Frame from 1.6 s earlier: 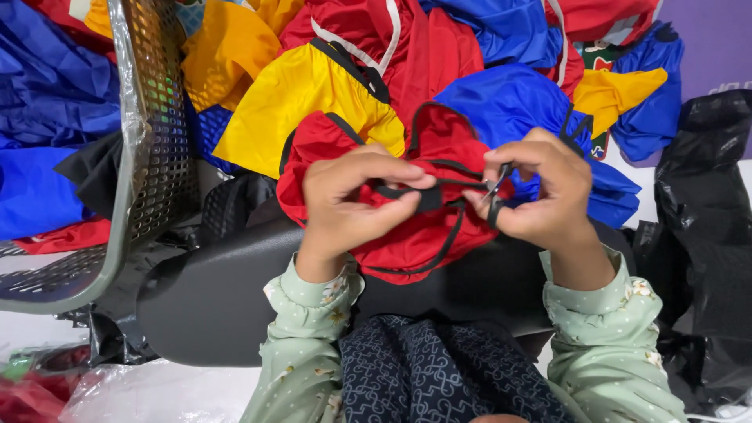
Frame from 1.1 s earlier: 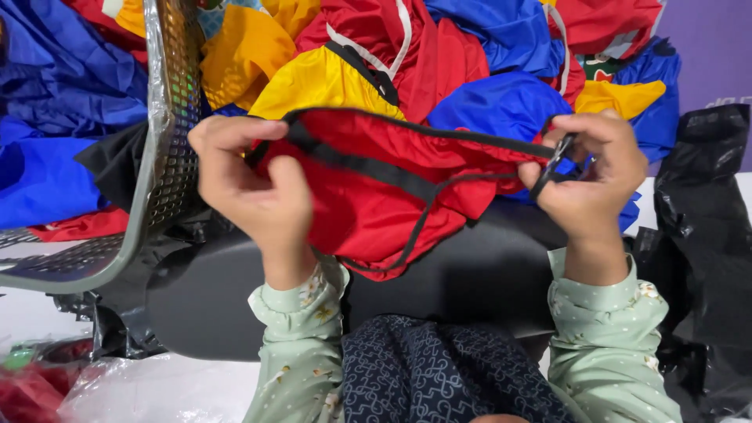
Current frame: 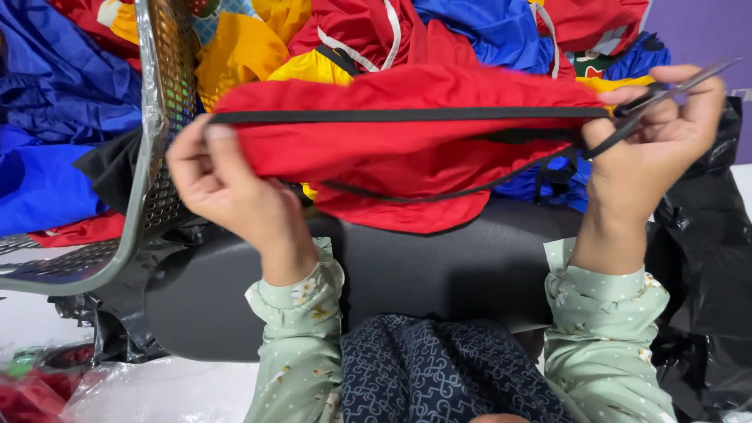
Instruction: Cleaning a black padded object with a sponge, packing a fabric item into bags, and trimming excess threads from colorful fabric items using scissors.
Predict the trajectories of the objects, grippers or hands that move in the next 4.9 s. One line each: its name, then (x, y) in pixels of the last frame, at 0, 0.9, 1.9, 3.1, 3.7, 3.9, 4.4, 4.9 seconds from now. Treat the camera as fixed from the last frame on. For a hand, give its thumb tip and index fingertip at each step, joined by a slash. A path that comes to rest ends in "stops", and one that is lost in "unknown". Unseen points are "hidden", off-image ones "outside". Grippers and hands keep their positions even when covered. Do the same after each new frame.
red fabric item with black trim: (405, 143) (372, 148) (359, 160) (337, 159) (337, 160) (336, 159) stops
black-handled scissors: (646, 103) (556, 177) (538, 167) (496, 194) (481, 192) (480, 189) stops
left hand: (218, 129)/(211, 125) (460, 175)/(470, 148) (475, 188)/(476, 182) (436, 167)/(428, 156) (443, 178)/(440, 169) (440, 177)/(436, 169) (442, 182)/(435, 180) (445, 179)/(442, 174)
right hand: (597, 118)/(656, 80) (486, 203)/(531, 148) (478, 200)/(495, 170) (460, 209)/(486, 170) (459, 204)/(482, 176) (460, 200)/(484, 174) (467, 198)/(484, 177) (462, 203)/(479, 175)

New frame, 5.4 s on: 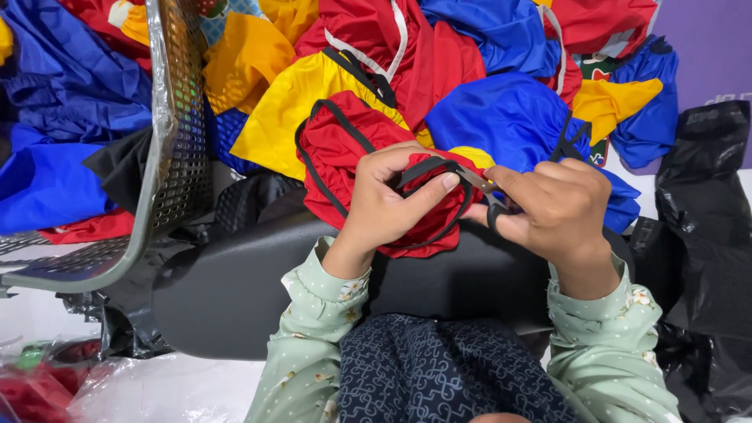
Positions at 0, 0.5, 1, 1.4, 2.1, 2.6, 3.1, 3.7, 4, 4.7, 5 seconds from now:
red fabric item with black trim: (343, 155) (344, 156) (339, 156) (342, 158) (344, 157) (435, 146) (420, 223) (401, 163) (428, 174) (487, 148) (413, 156)
black-handled scissors: (485, 188) (486, 187) (482, 197) (483, 196) (520, 194) (576, 144) (645, 148) (583, 224) (607, 207) (648, 225) (571, 213)
left hand: (460, 178)/(458, 172) (460, 181)/(460, 176) (442, 162)/(439, 154) (445, 166)/(447, 159) (445, 161)/(441, 151) (426, 187)/(423, 180) (278, 207)/(275, 212) (474, 192)/(475, 195) (457, 213)/(453, 218) (428, 187)/(444, 183) (517, 257)/(523, 210)
right hand: (483, 199)/(491, 175) (479, 195)/(487, 178) (450, 213)/(484, 191) (454, 209)/(485, 189) (469, 206)/(492, 178) (534, 135)/(566, 127) (580, 177)/(585, 170) (518, 229)/(537, 214) (558, 196)/(588, 180) (597, 207)/(622, 176) (510, 243)/(523, 205)

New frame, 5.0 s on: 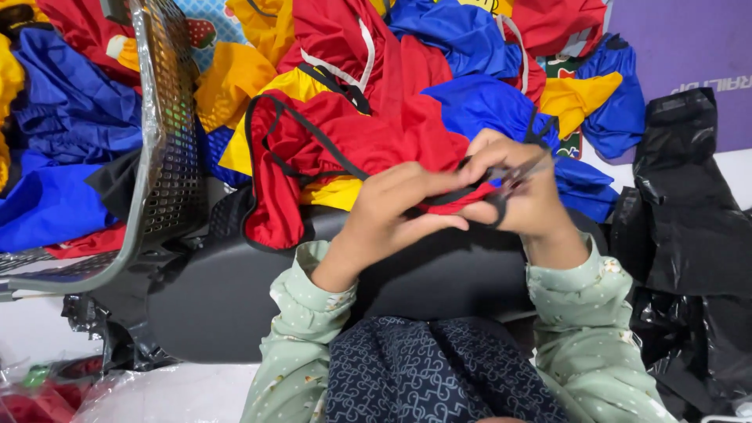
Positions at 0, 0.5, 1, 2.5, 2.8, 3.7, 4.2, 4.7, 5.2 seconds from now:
red fabric item with black trim: (364, 141) (352, 139) (456, 129) (402, 175) (389, 174) (401, 162) (393, 171) (389, 150) (406, 150)
black-handled scissors: (511, 182) (514, 175) (695, 136) (518, 140) (520, 144) (549, 155) (454, 211) (483, 210) (493, 192)
left hand: (464, 224)/(462, 179) (378, 160)/(394, 174) (291, 184)/(305, 218) (344, 142)/(342, 148) (293, 135)/(287, 138) (412, 189)/(425, 155) (373, 152)/(390, 151) (355, 151)/(364, 149) (420, 189)/(419, 169)
right hand: (460, 214)/(470, 180) (457, 167)/(477, 162) (685, 100)/(710, 115) (472, 192)/(487, 162) (473, 197)/(485, 168) (468, 171)/(494, 131) (414, 230)/(438, 188) (433, 196)/(455, 181) (433, 205)/(454, 178)

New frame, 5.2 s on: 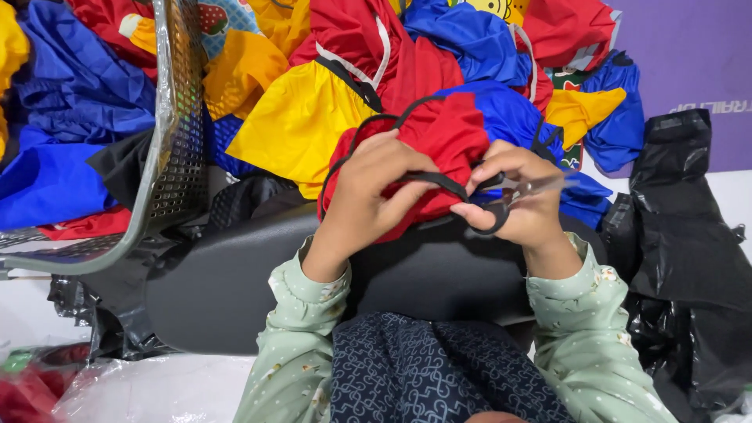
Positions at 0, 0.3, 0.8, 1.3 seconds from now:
red fabric item with black trim: (429, 147) (414, 132) (382, 157) (405, 141)
black-handled scissors: (511, 194) (461, 183) (559, 127) (525, 178)
left hand: (441, 187)/(442, 167) (407, 160)/(407, 154) (317, 136)/(317, 143) (401, 168)/(396, 115)
right hand: (450, 204)/(473, 178) (434, 184)/(451, 164) (507, 169)/(513, 142) (477, 186)/(491, 167)

